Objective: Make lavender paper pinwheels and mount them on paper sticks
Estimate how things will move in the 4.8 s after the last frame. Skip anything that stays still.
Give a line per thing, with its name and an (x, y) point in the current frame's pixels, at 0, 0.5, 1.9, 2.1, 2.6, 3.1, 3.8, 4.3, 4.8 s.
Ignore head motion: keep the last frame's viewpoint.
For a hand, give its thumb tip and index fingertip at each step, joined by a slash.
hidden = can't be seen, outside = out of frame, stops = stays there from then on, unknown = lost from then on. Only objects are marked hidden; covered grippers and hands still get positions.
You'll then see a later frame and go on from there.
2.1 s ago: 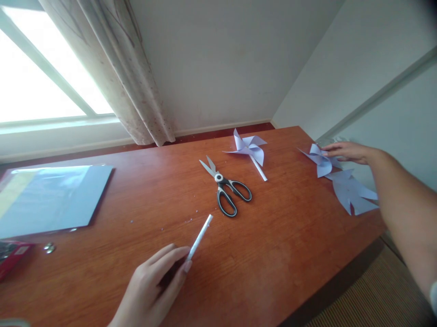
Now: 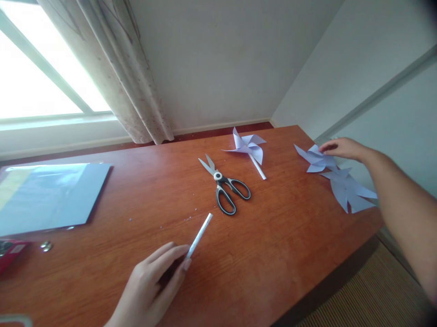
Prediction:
rolled paper stick: (199, 238) (199, 239) (201, 242) (201, 242) (197, 248) (163, 268) (105, 264) (29, 299) outside
left hand: (186, 262)/(193, 257) (187, 264)/(193, 258) (189, 265)/(194, 259) (189, 265)/(194, 260) (188, 263)/(193, 260) (185, 261)/(190, 260) (146, 246)/(147, 244) (56, 279)/(63, 269) (182, 274)/(174, 293)
right hand: (323, 153)/(319, 153) (323, 154)/(319, 154) (339, 162)/(336, 161) (340, 162)/(336, 161) (336, 157)/(332, 153) (200, 254)/(197, 260) (196, 221)/(196, 215) (204, 227)/(201, 226) (180, 265)/(189, 285)

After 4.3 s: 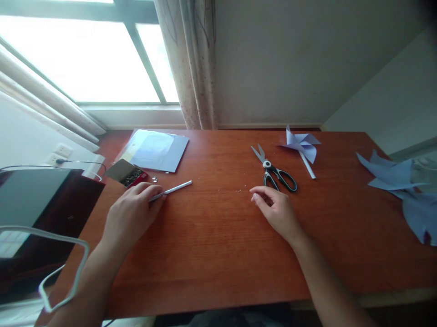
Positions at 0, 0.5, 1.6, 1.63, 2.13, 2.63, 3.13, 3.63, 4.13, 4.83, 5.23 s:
square lavender paper sheet: hidden hidden hidden hidden (179, 143) (175, 144) (221, 166) (233, 243) (230, 243) (230, 233) (230, 232)
left hand: (163, 194)/(163, 192) (235, 220)/(229, 230) (183, 169)/(177, 165) (184, 168)/(178, 164) (181, 157)/(179, 161) (189, 148)/(175, 159) (215, 188)/(215, 189) (224, 280)/(229, 280) (220, 266)/(226, 260) (250, 292)/(248, 253) (251, 287)/(248, 247)
right hand: (254, 195)/(250, 194) (236, 213)/(240, 229) (234, 213)/(238, 225) (234, 213)/(238, 225) (232, 215)/(238, 227) (232, 215)/(238, 228) (246, 206)/(245, 193) (271, 260)/(255, 255) (262, 254)/(256, 245) (259, 233)/(253, 226) (247, 223)/(242, 218)

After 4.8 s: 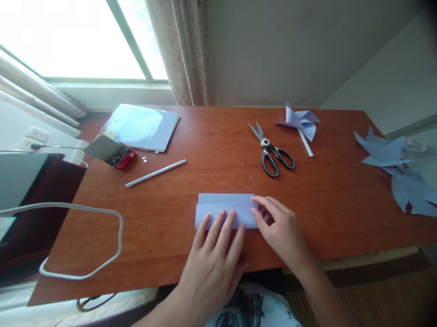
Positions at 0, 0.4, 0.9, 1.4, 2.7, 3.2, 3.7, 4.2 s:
square lavender paper sheet: (227, 211) (227, 209) (223, 209) (226, 210) (226, 219) (222, 224) (223, 222) (212, 226)
left hand: (246, 262)/(244, 228) (247, 258)/(244, 222) (248, 257)/(244, 223) (246, 256)/(245, 223) (223, 258)/(232, 234) (236, 284)/(235, 240) (227, 270)/(239, 257) (215, 290)/(237, 262)
right hand: (255, 209)/(249, 202) (244, 200)/(238, 196) (230, 200)/(229, 199) (238, 202)/(238, 201) (248, 244)/(233, 234) (248, 234)/(235, 228) (271, 212)/(263, 200) (273, 208)/(268, 198)

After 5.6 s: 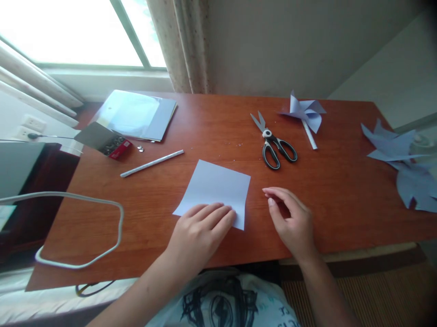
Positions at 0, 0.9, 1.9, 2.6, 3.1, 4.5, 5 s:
square lavender paper sheet: (216, 193) (221, 194) (224, 190) (222, 188) (223, 187) (227, 186) (227, 185)
left hand: (230, 222)/(236, 217) (228, 222)/(240, 219) (252, 244)/(248, 204) (254, 231)/(244, 193) (251, 224)/(243, 189) (245, 220)/(246, 192) (255, 237)/(246, 197)
right hand: (272, 201)/(264, 192) (264, 215)/(255, 205) (247, 195)/(240, 182) (231, 168)/(222, 168) (232, 169)/(226, 171) (233, 173)/(230, 173) (231, 174)/(230, 173)

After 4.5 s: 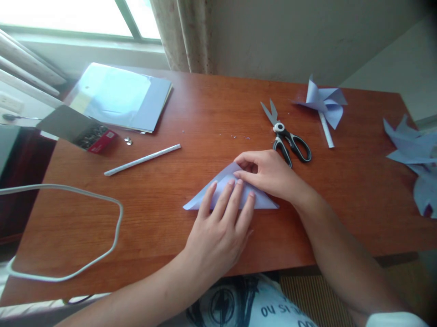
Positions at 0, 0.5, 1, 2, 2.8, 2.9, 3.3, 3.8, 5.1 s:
left hand: (251, 228)/(252, 196) (260, 247)/(252, 201) (260, 237)/(252, 192) unknown

